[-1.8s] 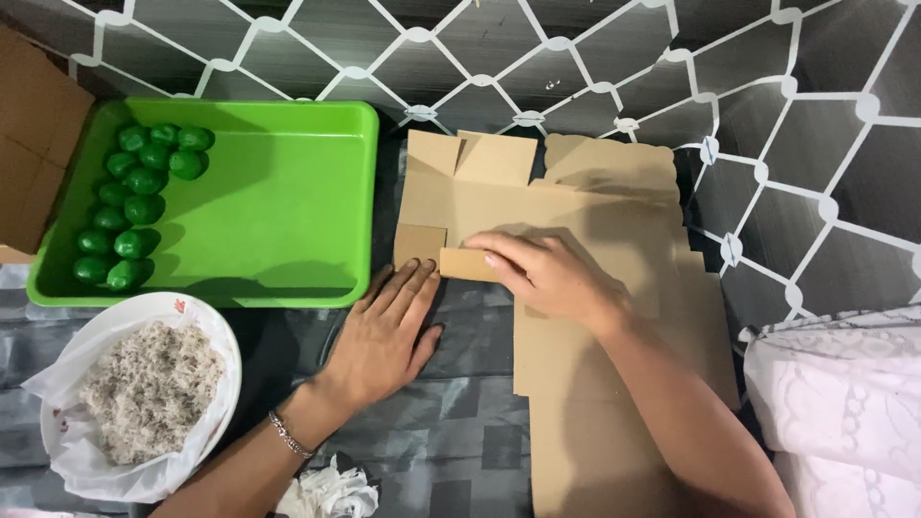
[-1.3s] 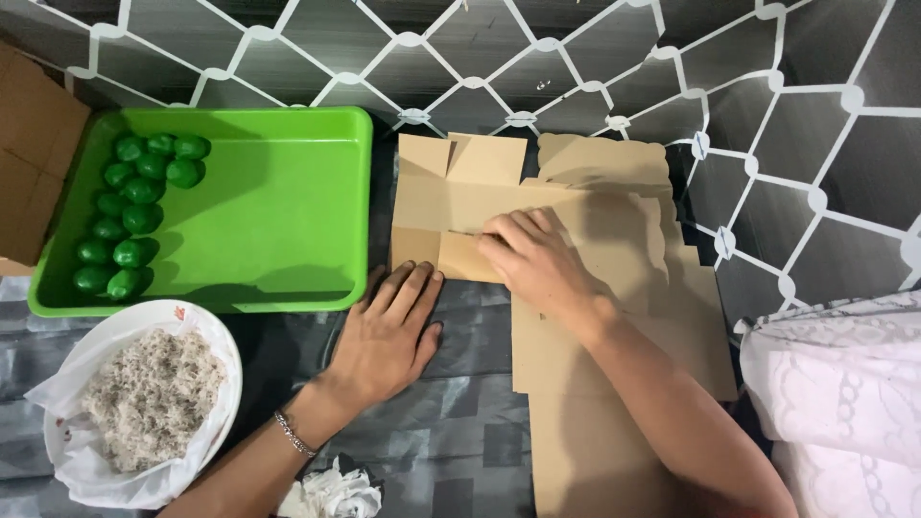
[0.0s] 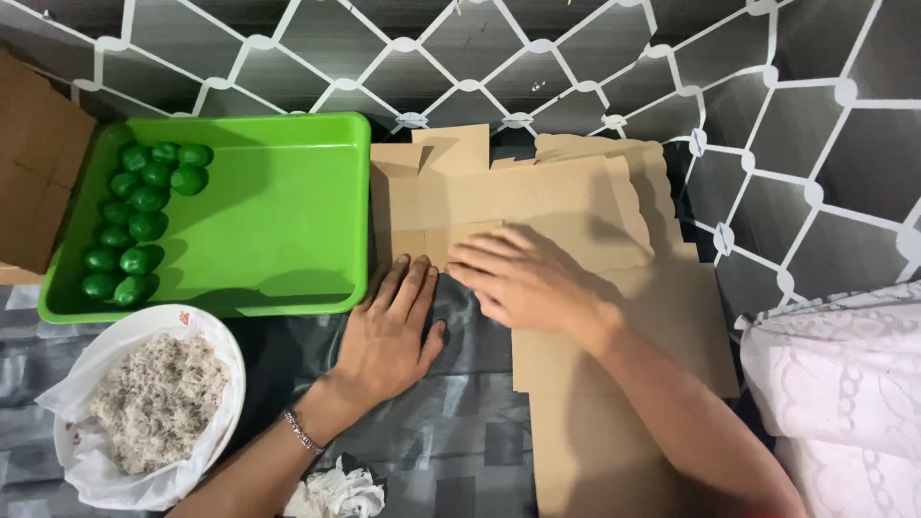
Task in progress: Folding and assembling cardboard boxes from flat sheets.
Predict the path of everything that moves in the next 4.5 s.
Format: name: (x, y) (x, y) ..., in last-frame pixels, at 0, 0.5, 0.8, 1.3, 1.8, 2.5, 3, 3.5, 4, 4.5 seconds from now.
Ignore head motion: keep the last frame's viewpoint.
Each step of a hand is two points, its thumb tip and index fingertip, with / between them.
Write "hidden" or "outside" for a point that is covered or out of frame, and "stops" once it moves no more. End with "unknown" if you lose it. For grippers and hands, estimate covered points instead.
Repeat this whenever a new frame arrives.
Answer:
left hand: (441, 319)/(436, 270) (437, 323)/(436, 266) (439, 323)/(438, 270) (440, 321)/(434, 265) (440, 320)/(430, 262) (457, 324)/(443, 261) (471, 367)/(443, 281) (483, 362)/(444, 285) (481, 352)/(438, 282) (510, 349)/(470, 273)
right hand: (476, 292)/(447, 272) (467, 316)/(439, 264) (475, 317)/(438, 265) (461, 308)/(451, 252) (461, 304)/(450, 256) (464, 304)/(452, 256) (465, 326)/(450, 251) (440, 344)/(417, 279) (489, 293)/(472, 256) (496, 283)/(465, 260)

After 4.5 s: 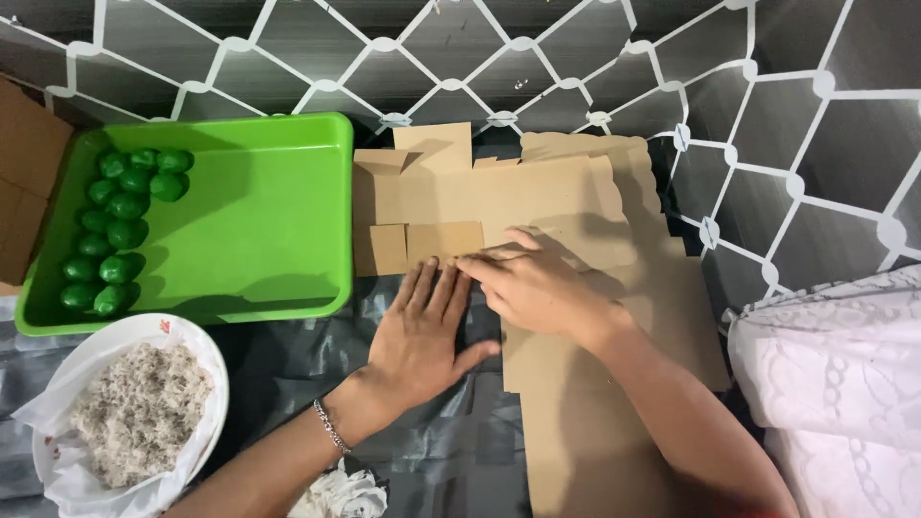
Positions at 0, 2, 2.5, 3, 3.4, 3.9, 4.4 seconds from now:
right hand: (485, 281)/(454, 258) (448, 301)/(448, 258) (450, 302)/(449, 258) (446, 334)/(448, 254) (464, 290)/(454, 257) (472, 289)/(483, 244) (493, 292)/(502, 269)

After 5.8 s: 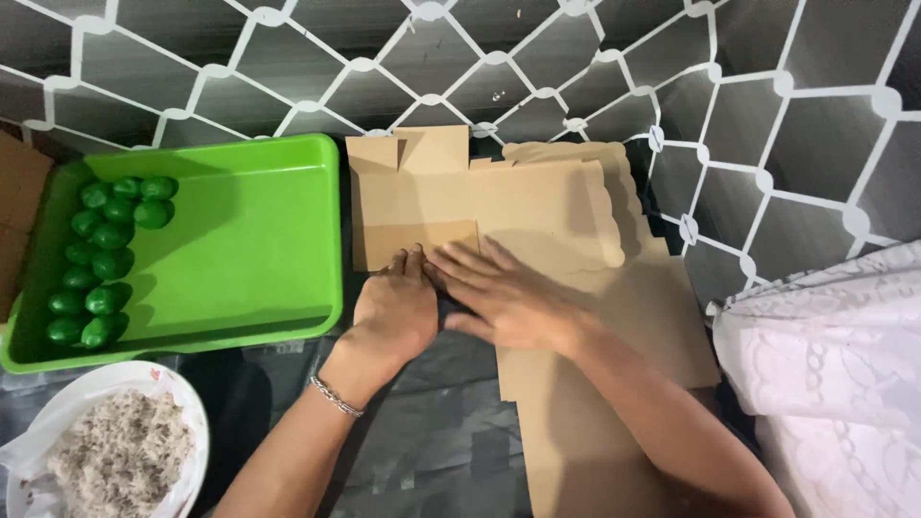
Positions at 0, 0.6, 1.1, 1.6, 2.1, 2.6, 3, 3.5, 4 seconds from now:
brown cardboard box blank with flaps: (481, 217) (479, 217) (517, 214) (495, 202) (507, 205) stops
left hand: (431, 301)/(422, 264) (404, 295)/(417, 263) (440, 290)/(439, 251) (502, 281)/(510, 243) (514, 282)/(515, 244) (512, 289)/(515, 245) (511, 281)/(514, 247) stops
right hand: (443, 325)/(433, 279) (453, 317)/(439, 271) (544, 277)/(541, 265) (523, 279)/(532, 250) (526, 281)/(537, 248) (536, 274)/(539, 248) stops

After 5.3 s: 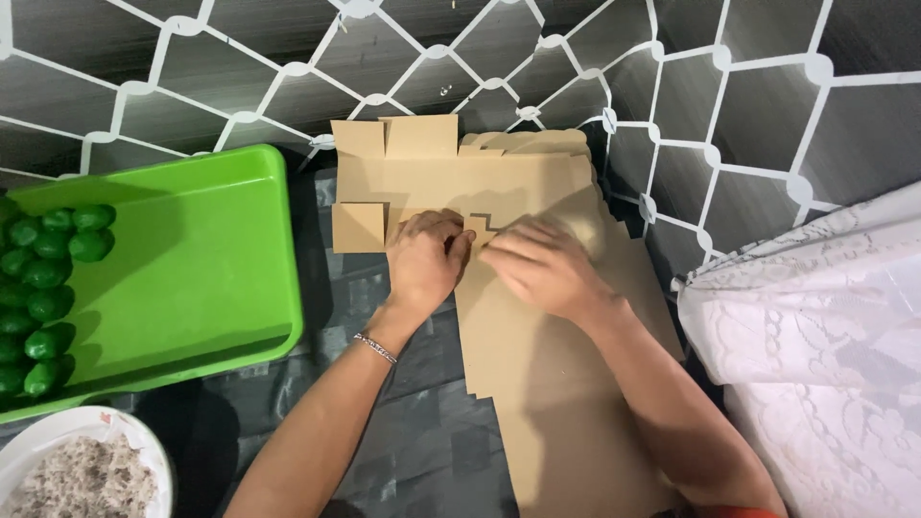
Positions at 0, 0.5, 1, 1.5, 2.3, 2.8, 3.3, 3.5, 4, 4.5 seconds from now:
left hand: (476, 232)/(462, 233) (449, 230)/(448, 215) (462, 243)/(468, 221) (462, 244)/(467, 221) (478, 255)/(481, 248) (480, 255)/(482, 249) (488, 270)/(489, 244) (532, 324)/(519, 250) (512, 323)/(491, 257) (500, 306)/(491, 257)
right hand: (492, 249)/(477, 252) (492, 256)/(486, 256) (499, 250)/(496, 251) (504, 256)/(497, 252) (510, 263)/(520, 265) (565, 242)/(560, 243) (539, 253)/(524, 246) (538, 255)/(519, 243) (537, 251)/(526, 248) (540, 255)/(534, 257)

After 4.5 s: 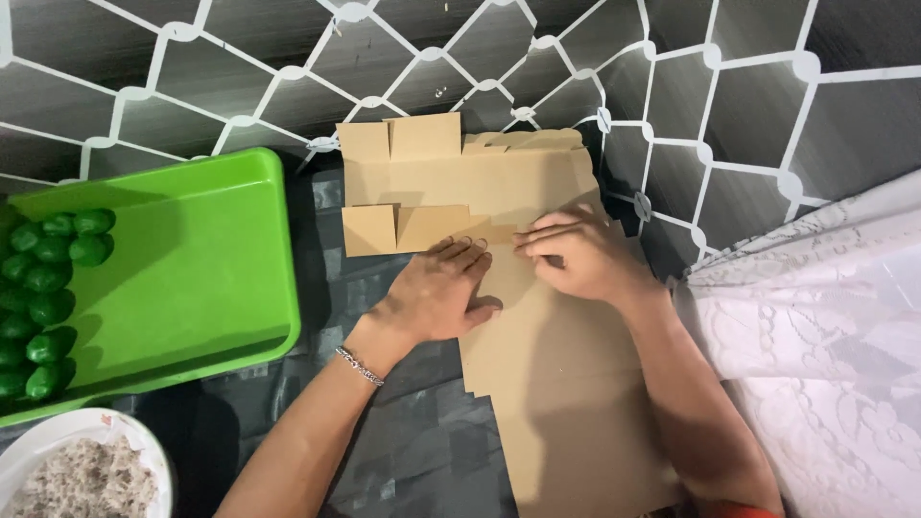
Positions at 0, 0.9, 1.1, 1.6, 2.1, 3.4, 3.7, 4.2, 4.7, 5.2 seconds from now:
brown cardboard box blank with flaps: (471, 199) (471, 200) (472, 200) (470, 200) (471, 200) (466, 202) (458, 203) (454, 205) (429, 188) (435, 206)
left hand: (497, 306)/(489, 258) (492, 300)/(487, 262) (490, 296)/(486, 260) (490, 297)/(485, 260) (486, 294)/(484, 261) (475, 284)/(469, 259) (449, 258)/(445, 200) (432, 251)/(424, 211) (406, 225)/(391, 227) (442, 254)/(452, 229)
right hand: (537, 255)/(530, 257) (520, 253)/(512, 260) (548, 240)/(535, 244) (539, 223)/(521, 197) (530, 249)/(510, 226) (543, 240)/(534, 226) (546, 240)/(545, 221) (526, 272)/(520, 243) (531, 260)/(514, 237) (531, 249)/(530, 251)

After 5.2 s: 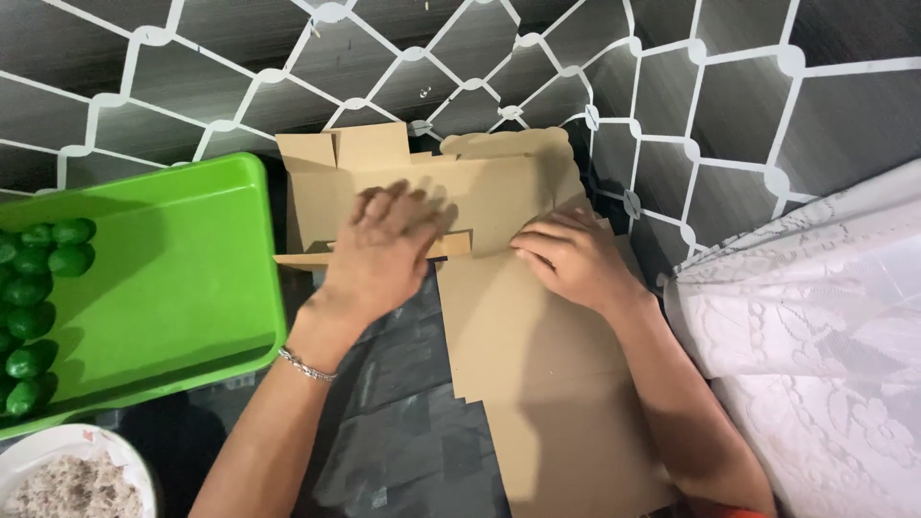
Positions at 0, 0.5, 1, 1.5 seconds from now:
brown cardboard box blank with flaps: (420, 207) (436, 211) (448, 204) (450, 204)
left hand: (429, 256)/(439, 231) (471, 251)/(463, 248) (488, 266)/(490, 250) (487, 273)/(492, 247)
right hand: (518, 249)/(518, 251) (521, 246)/(517, 254) (535, 238)/(541, 245) (537, 237)/(528, 226)

